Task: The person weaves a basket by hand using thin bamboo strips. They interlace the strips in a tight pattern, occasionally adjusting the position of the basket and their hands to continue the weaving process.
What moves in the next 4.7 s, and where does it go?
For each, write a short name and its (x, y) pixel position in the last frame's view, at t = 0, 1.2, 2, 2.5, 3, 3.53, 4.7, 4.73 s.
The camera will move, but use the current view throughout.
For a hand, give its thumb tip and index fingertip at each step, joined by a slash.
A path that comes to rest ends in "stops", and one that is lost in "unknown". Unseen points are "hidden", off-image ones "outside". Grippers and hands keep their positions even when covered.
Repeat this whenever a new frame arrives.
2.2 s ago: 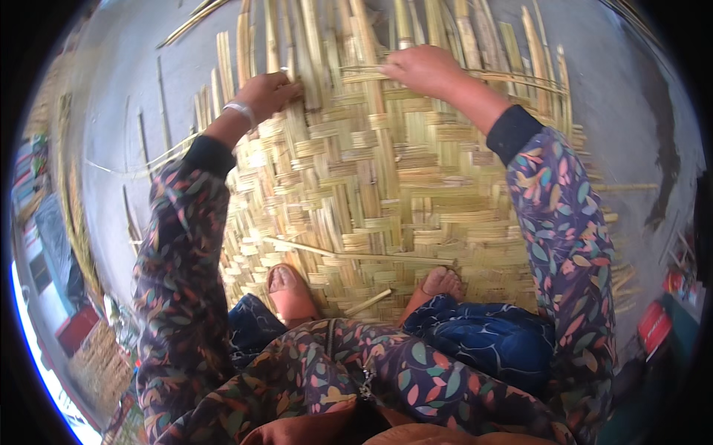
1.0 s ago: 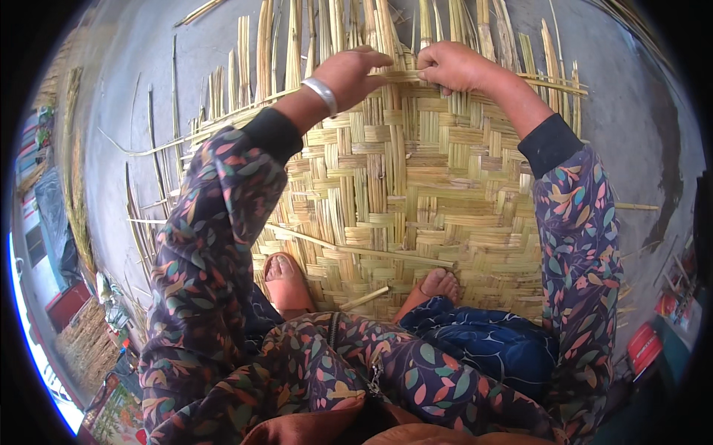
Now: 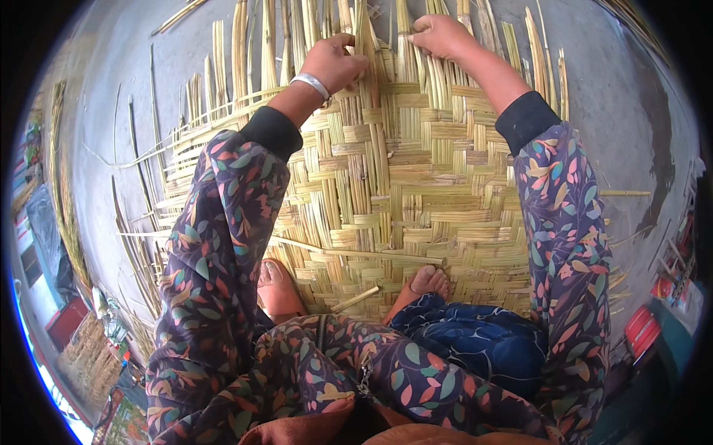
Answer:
long flat bamboo strip: (361, 53) (363, 55) (355, 69) (352, 66) (358, 73) (358, 61) (443, 73) (443, 73)
left hand: (368, 61)/(360, 53) (365, 63)/(361, 63) (357, 50)/(349, 57) (360, 48)/(361, 57) (362, 49)/(354, 61) (372, 57)/(374, 60) (359, 103)/(350, 75) (360, 106)/(352, 76)
right hand: (409, 37)/(416, 34) (391, 34)/(394, 28) (396, 21)/(401, 18) (376, 23)/(374, 20) (385, 35)/(389, 30) (388, 17)/(379, 9) (474, 88)/(462, 77) (474, 86)/(463, 75)

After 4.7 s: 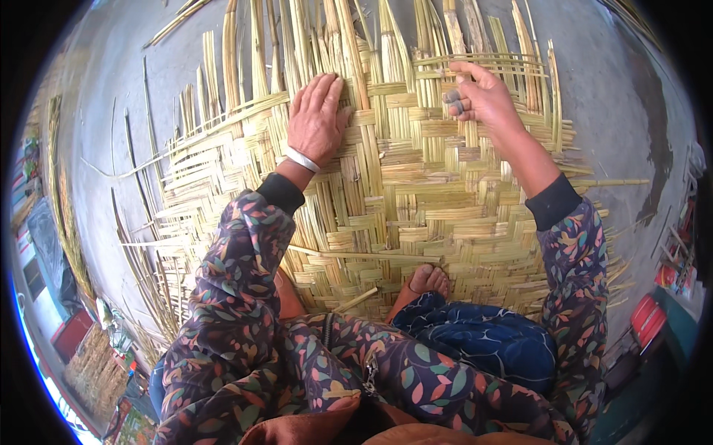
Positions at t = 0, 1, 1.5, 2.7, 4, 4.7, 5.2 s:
long flat bamboo strip: (429, 67) (427, 69) (427, 68) (335, 84) (340, 81) stops
left hand: (347, 103)/(337, 75) (353, 109)/(349, 83) (342, 101)/(334, 78) (277, 93)/(267, 92) (367, 174)/(374, 146) (379, 171)/(386, 140) (380, 150)/(385, 126)
right hand: (461, 79)/(449, 68) (435, 64)/(456, 65) (435, 62)/(458, 59) (431, 68)/(447, 66) (371, 42)/(367, 28) (356, 39)/(367, 34) (429, 48)/(430, 39)

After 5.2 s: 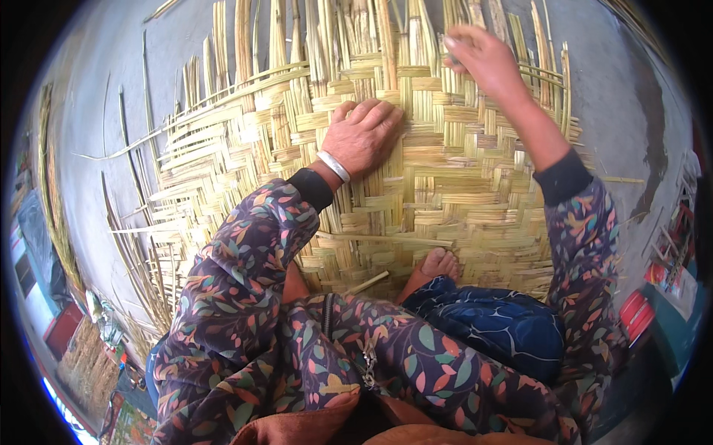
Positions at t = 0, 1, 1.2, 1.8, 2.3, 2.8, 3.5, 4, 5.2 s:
long flat bamboo strip: (365, 62) (489, 64) (461, 41) (442, 26) (453, 47) (454, 63) (469, 60) (468, 68) (461, 70)
left hand: (391, 135)/(398, 111) (452, 69)/(437, 63) (447, 59)/(431, 55) (443, 48)/(428, 53) (448, 59)/(435, 56) (449, 70)/(434, 66) (443, 57)/(431, 57) (440, 68)/(434, 60) (441, 100)/(435, 65)
right hand: (446, 41)/(445, 33) (525, 62)/(508, 59) (505, 32)/(485, 28) (457, 21)/(461, 32) (482, 22)/(482, 31) (482, 39)/(480, 36) (497, 54)/(498, 50) (485, 61)/(502, 70) (498, 70)/(509, 75)

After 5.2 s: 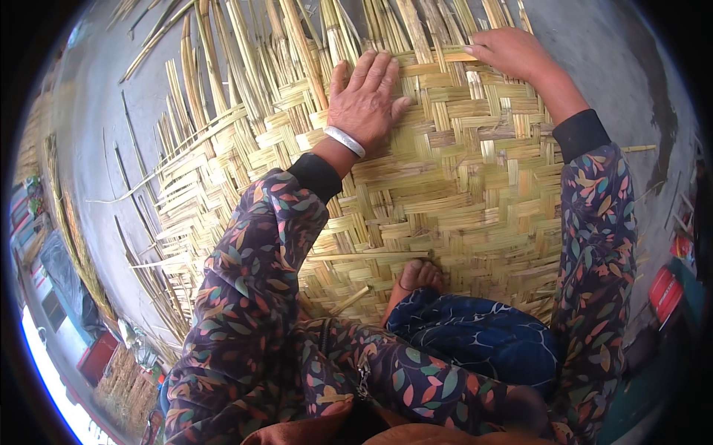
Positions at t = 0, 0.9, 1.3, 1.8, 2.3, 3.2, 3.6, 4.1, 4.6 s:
long flat bamboo strip: (423, 58) (421, 44) (430, 47) (408, 50) (409, 51) (488, 52) (498, 40) (461, 15) (476, 40)
left hand: (407, 97)/(393, 60) (413, 82)/(397, 57) (404, 26)/(399, 17) (413, 35)/(409, 38) (416, 33)/(415, 38) (474, 56)/(468, 43) (481, 47)/(466, 40) (466, 28)/(456, 30) (475, 42)/(463, 37)
right hand: (471, 47)/(487, 50) (447, 32)/(466, 31) (456, 39)/(479, 41) (457, 39)/(476, 41) (458, 42)/(480, 45) (504, 53)/(514, 52) (541, 14)/(532, 20) outside (513, 5)/(494, 5)

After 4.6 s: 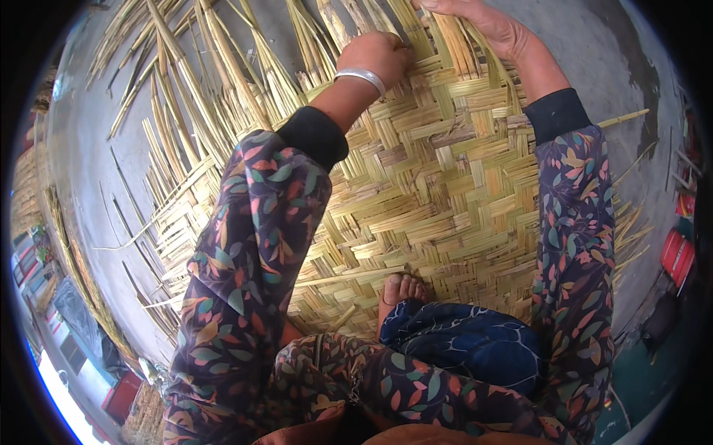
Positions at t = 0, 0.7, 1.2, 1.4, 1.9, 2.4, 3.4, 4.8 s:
long flat bamboo strip: (410, 51) (403, 53) (400, 57) (400, 57) (400, 57) (400, 57) (211, 167) (159, 227)
left hand: (409, 54)/(398, 51) (401, 52)/(400, 44) (402, 90)/(389, 62) (412, 94)/(392, 62) (408, 111)/(392, 85) (208, 217)/(206, 205) (177, 196)/(183, 191) (137, 238)/(140, 224)
right hand: (430, 6)/(414, 12) (420, 24)/(396, 14) (416, 33)/(403, 18) (416, 35)/(403, 20) (391, 50)/(391, 12) (340, 134)/(330, 94) (375, 136)/(355, 91) (297, 155)/(299, 120)

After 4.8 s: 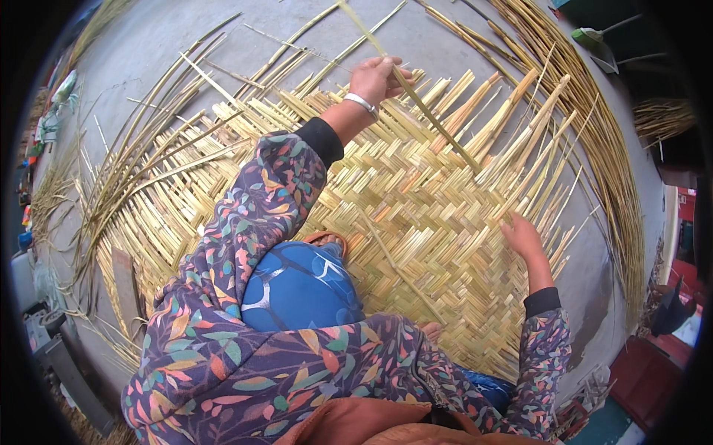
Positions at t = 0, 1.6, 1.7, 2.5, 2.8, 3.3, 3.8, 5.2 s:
long flat bamboo strip: (414, 98) (364, 126) (364, 126) (364, 126) (443, 138) (444, 130) (471, 128) (504, 147)
thin bamboo sliver: hidden (477, 167) (475, 165) (423, 193) (431, 215) stops
left hand: (390, 59)/(399, 61) (467, 178)/(468, 174) (467, 177)/(467, 173) (382, 186)/(384, 186) (426, 116)/(417, 123) (422, 112)/(421, 116) (463, 129)/(458, 120) (467, 139)/(458, 123)
right hand: (502, 224)/(510, 212) (524, 152)/(509, 151) (525, 152)/(510, 151) (455, 230)/(456, 224) (462, 192)/(467, 180) (462, 164)/(464, 157) (465, 162)/(470, 164) (471, 162)/(470, 172)

